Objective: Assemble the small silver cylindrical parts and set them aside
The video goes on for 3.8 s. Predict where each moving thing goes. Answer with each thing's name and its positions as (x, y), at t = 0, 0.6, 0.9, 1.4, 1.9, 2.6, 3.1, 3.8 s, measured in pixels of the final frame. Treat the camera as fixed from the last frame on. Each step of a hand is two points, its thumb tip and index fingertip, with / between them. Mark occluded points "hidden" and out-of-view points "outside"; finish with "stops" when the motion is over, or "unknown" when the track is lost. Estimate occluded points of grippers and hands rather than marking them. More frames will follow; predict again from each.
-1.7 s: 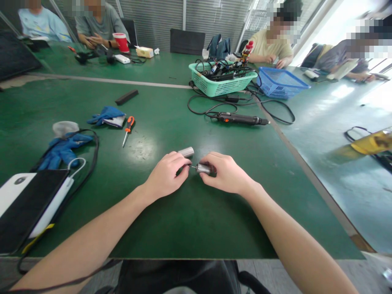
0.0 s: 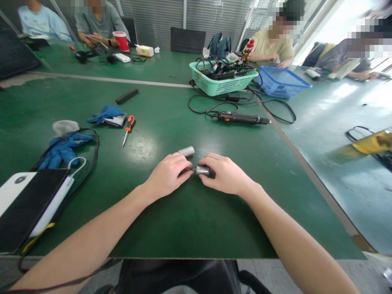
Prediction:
left hand: (192, 171)/(191, 171) (192, 174)/(190, 176) (191, 174)/(191, 169) (190, 173)/(189, 172) (183, 159)/(181, 152) (184, 164)/(186, 153) (179, 162)/(184, 154) (188, 177)/(187, 177)
right hand: (204, 175)/(199, 170) (203, 178)/(199, 174) (203, 176)/(199, 171) (201, 177)/(197, 172) (200, 177)/(194, 171) (199, 178)/(193, 172) (199, 178)/(194, 171) (195, 180)/(192, 175)

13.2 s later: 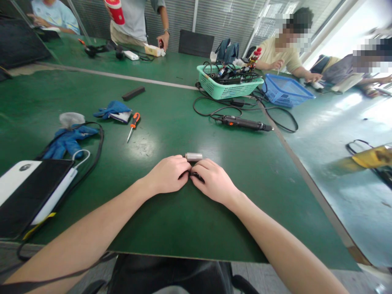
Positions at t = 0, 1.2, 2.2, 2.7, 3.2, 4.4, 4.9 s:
small silver cylindrical motor: (197, 176) (198, 175) (267, 158) (275, 162) (289, 169) (289, 169) (281, 167)
small silver cylindrical motor: (194, 157) (194, 157) (194, 157) (194, 157) (192, 164) (201, 168) (201, 167)
left hand: (188, 173)/(187, 176) (191, 173)/(190, 175) (183, 163)/(184, 166) (187, 163)/(187, 153) (192, 168)/(189, 165) (189, 167)/(190, 167) (189, 167)/(190, 167)
right hand: (193, 176)/(192, 177) (196, 175)/(193, 177) (266, 158)/(264, 159) unknown

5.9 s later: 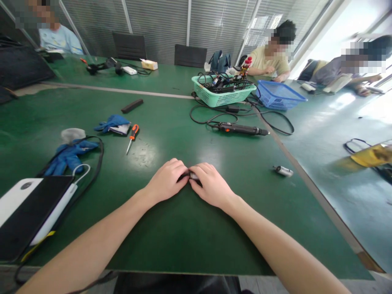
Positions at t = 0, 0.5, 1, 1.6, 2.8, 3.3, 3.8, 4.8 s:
right hand: (192, 182)/(187, 175) (194, 181)/(190, 178) (194, 180)/(189, 176) (194, 180)/(190, 176) (194, 180)/(190, 176) (194, 181)/(190, 176) (193, 181)/(189, 177) (201, 176)/(194, 172)

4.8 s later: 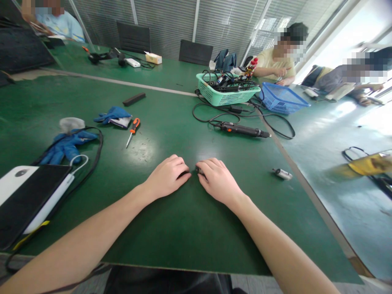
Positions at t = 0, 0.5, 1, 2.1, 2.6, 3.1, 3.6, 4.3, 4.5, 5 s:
small silver cylindrical motor: (283, 174) hidden hidden (200, 177) (200, 170) (201, 170) (199, 176) stops
small silver cylindrical motor: (200, 170) (268, 158) hidden (197, 169) (199, 162) (198, 161) (197, 164) (198, 159) stops
right hand: (201, 174)/(195, 169) (268, 160)/(268, 155) (274, 161)/(279, 161) (200, 182)/(193, 164) (196, 174)/(197, 156) (200, 174)/(198, 166) (199, 179)/(197, 173) (195, 181)/(195, 166) (195, 182)/(195, 167) (199, 178)/(195, 167)

